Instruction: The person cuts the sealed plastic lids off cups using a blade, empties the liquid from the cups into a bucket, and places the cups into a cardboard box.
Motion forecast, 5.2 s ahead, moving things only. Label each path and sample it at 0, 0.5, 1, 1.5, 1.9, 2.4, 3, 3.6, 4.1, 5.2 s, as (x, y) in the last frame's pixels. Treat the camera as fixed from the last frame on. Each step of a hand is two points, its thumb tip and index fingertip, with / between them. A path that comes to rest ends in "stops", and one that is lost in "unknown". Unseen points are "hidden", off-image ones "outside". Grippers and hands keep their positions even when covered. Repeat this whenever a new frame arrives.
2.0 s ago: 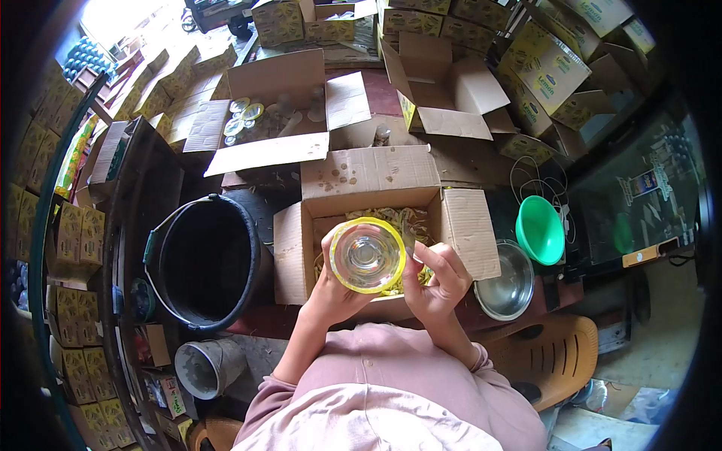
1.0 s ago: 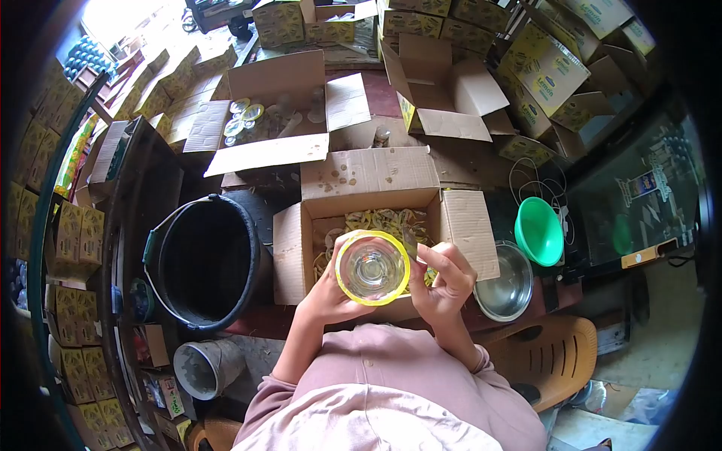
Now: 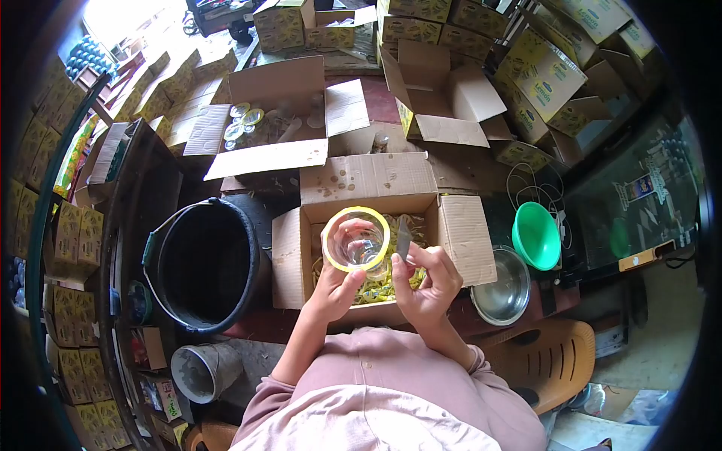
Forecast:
clear plastic cup with yellow rim: (358, 241) (363, 247) (366, 252) (365, 253) (370, 264) (362, 257) (371, 262) (368, 258) (371, 263) (342, 286)
small metal blade: (403, 239) (402, 232) (410, 233) (402, 239) (396, 234) (401, 253) (413, 239) (405, 249) (412, 251) (416, 258)
left hand: (368, 271)/(348, 217) (380, 280)/(350, 223) (380, 287)/(356, 229) (376, 287)/(356, 228) (375, 294)/(361, 236) (380, 286)/(361, 233) (386, 290)/(374, 239) (381, 286)/(370, 239) (386, 293)/(375, 241) (364, 310)/(336, 262)
right hand: (398, 257)/(405, 246) (400, 252)/(404, 236) (406, 250)/(412, 235) (402, 257)/(403, 242) (398, 252)/(398, 233) (401, 265)/(404, 249) (410, 257)/(416, 239) (403, 266)/(406, 250) (409, 268)/(413, 256) (420, 278)/(419, 256)

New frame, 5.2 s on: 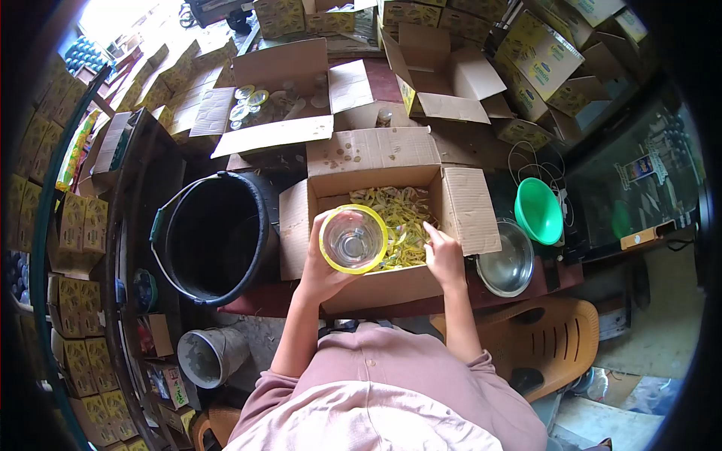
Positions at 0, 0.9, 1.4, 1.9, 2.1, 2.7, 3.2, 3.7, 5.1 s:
clear plastic cup with yellow rim: (353, 239) (227, 226) (311, 120) (377, 103) (386, 103) (371, 142) (367, 151) hidden (386, 120)
small metal blade: (422, 223) (416, 237) (432, 218) (445, 192) (445, 185) (442, 179) (440, 178) (435, 179) (512, 250)
left hand: (375, 263)/(347, 215) (207, 235)/(217, 217) (321, 130)/(301, 110) (382, 115)/(385, 104) (381, 110)/(382, 105) (375, 152)/(374, 148) (373, 159)/(371, 154) (405, 122)/(405, 116) (226, 106)/(240, 100)
right hand: (427, 243)/(425, 221) (421, 250)/(424, 230) (438, 233)/(442, 214) (452, 203)/(455, 187) (449, 197)/(453, 183) (445, 189)/(449, 176) (444, 188)/(448, 176) (439, 190)/(442, 175) (511, 250)/(516, 249)

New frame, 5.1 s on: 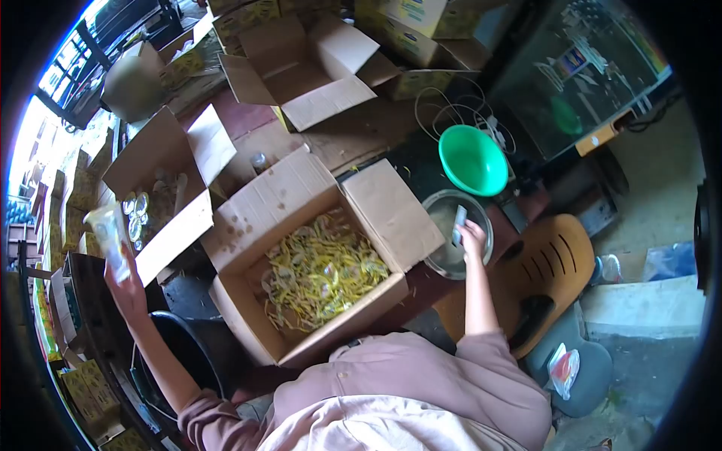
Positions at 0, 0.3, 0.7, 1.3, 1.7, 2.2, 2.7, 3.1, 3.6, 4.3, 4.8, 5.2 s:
small metal blade: (459, 223) (445, 228) (454, 241) (452, 247) (460, 251) (467, 237) (473, 242) (189, 339) (161, 393) (160, 392) (174, 393) (171, 401)
plastic cup with lemon-print lid: (111, 240) (174, 388) (174, 412) (177, 391) (178, 394) (173, 388) (172, 377) (173, 386) (170, 388) (171, 387) (170, 386) (176, 389)
left hand: (109, 267)/(118, 247) (182, 414)/(166, 363) (177, 414)/(163, 394) (179, 386)/(166, 381) (179, 391)/(169, 382) (177, 388)/(164, 379) (181, 375)/(170, 368) (186, 381)/(162, 379) (182, 382)/(157, 383) (184, 381)/(157, 382) (184, 381)/(156, 381) (192, 393)/(166, 378)
right hand: (457, 225)/(463, 219) (447, 235)/(451, 229) (452, 245)/(453, 225) (444, 243)/(444, 237) (461, 261)/(465, 244) (467, 252)/(466, 238) (472, 247)/(479, 235) (205, 344)/(185, 334) (176, 393)/(162, 393) (175, 390)/(161, 392) (189, 388)/(177, 392) (175, 386)/(170, 402)

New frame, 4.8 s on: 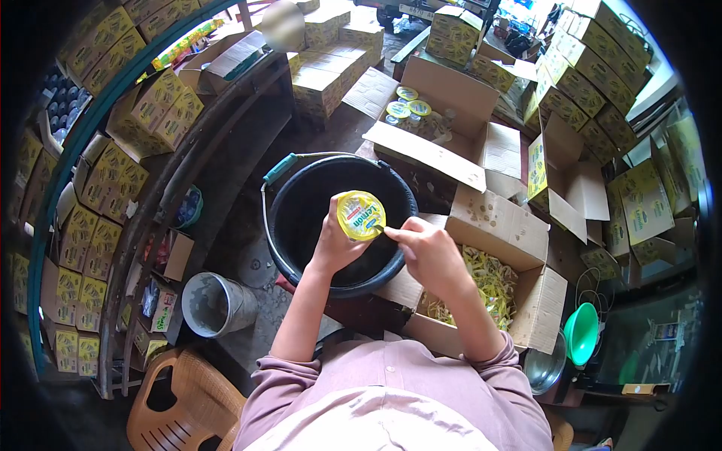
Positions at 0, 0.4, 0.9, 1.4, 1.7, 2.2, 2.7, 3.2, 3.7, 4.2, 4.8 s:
small metal blade: (380, 229) (372, 228) (364, 226) (369, 230) (370, 231) (381, 222) (432, 248) (471, 294) (512, 327) (533, 346) (541, 329)
plastic cup with lemon-print lid: (360, 218) (370, 227) (370, 227) (371, 229) (371, 229) (363, 228) (335, 252) (331, 253) (314, 242) (306, 225) (320, 224)
left hand: (379, 234)/(357, 198) (385, 251)/(376, 210) (387, 252)/(377, 210) (386, 252)/(377, 212) (385, 250)/(376, 214) (377, 244)/(366, 215) (350, 256)/(350, 230) (344, 257)/(343, 242) (335, 243)/(329, 238) (321, 221)/(320, 215) (325, 252)/(324, 225)
right hand: (409, 246)/(390, 233) (403, 229)/(380, 229) (397, 231)/(372, 230) (400, 232)/(376, 231) (400, 231)/(378, 231) (411, 218)/(393, 219) (451, 261)/(442, 249) (478, 306)/(478, 293) (516, 336)/(518, 326) (535, 355)/(539, 346) (544, 341)/(548, 332)

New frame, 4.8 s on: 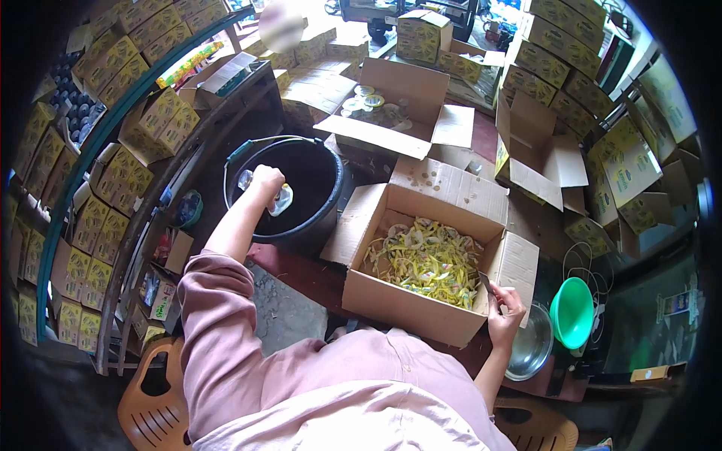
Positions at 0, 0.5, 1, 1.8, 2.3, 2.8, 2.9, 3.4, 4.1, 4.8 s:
small metal blade: (485, 282) (483, 282) (486, 283) (488, 279) (490, 279) (495, 275) (496, 275) (489, 269) (479, 231) (470, 234)
plastic cup with lemon-print lid: (265, 189) (272, 178) (271, 179) (282, 219) (277, 215) (266, 194) (275, 186) (306, 155) (454, 229) (454, 233)
left hand: (269, 212)/(269, 191) (271, 198)/(276, 180) (284, 193)/(271, 175) (287, 229)/(272, 217) (288, 230)/(264, 224) (279, 206)/(264, 186) (281, 201)/(267, 180) (321, 145)/(309, 139) (453, 249)/(457, 208) (450, 251)/(450, 212)
right hand: (493, 297)/(493, 284) (489, 296)/(488, 283) (492, 296)/(491, 284) (495, 293)/(495, 280) (494, 293)/(498, 278) (491, 290)/(502, 276) (492, 289)/(503, 276) (484, 285)/(496, 270) (499, 249)/(496, 239) (487, 249)/(489, 232)

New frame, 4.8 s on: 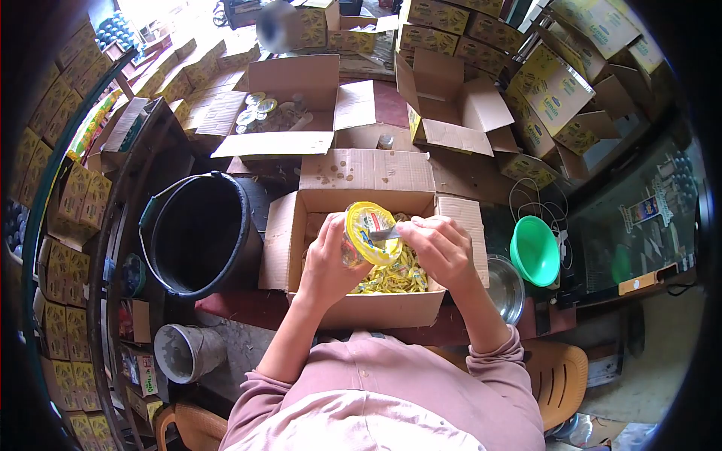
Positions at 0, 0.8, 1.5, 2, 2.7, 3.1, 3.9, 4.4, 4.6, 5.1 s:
small metal blade: (385, 233) (401, 235) (412, 224) (381, 227) (375, 212) (380, 210) (396, 180) (386, 184) (402, 177) (407, 182)
plastic cup with lemon-print lid: (368, 236) (384, 250) (391, 241) (363, 236) (365, 233) (367, 234) (365, 200) (353, 203) (357, 207) (360, 212)
left hand: (371, 254)/(355, 217) (388, 282)/(390, 237) (387, 276)/(393, 212) (380, 266)/(360, 211) (368, 268)/(367, 217) (361, 273)/(377, 234) (366, 233)/(364, 182) (370, 222)/(351, 184) (372, 228)/(354, 187) (370, 239)/(363, 197)
right hand: (410, 243)/(404, 226) (413, 234)/(416, 214) (425, 229)/(423, 212) (414, 229)/(420, 202) (399, 214)/(399, 181) (390, 212)/(397, 185) (401, 188)/(403, 160) (397, 195)/(392, 166) (395, 196)/(391, 169) (397, 203)/(396, 175)

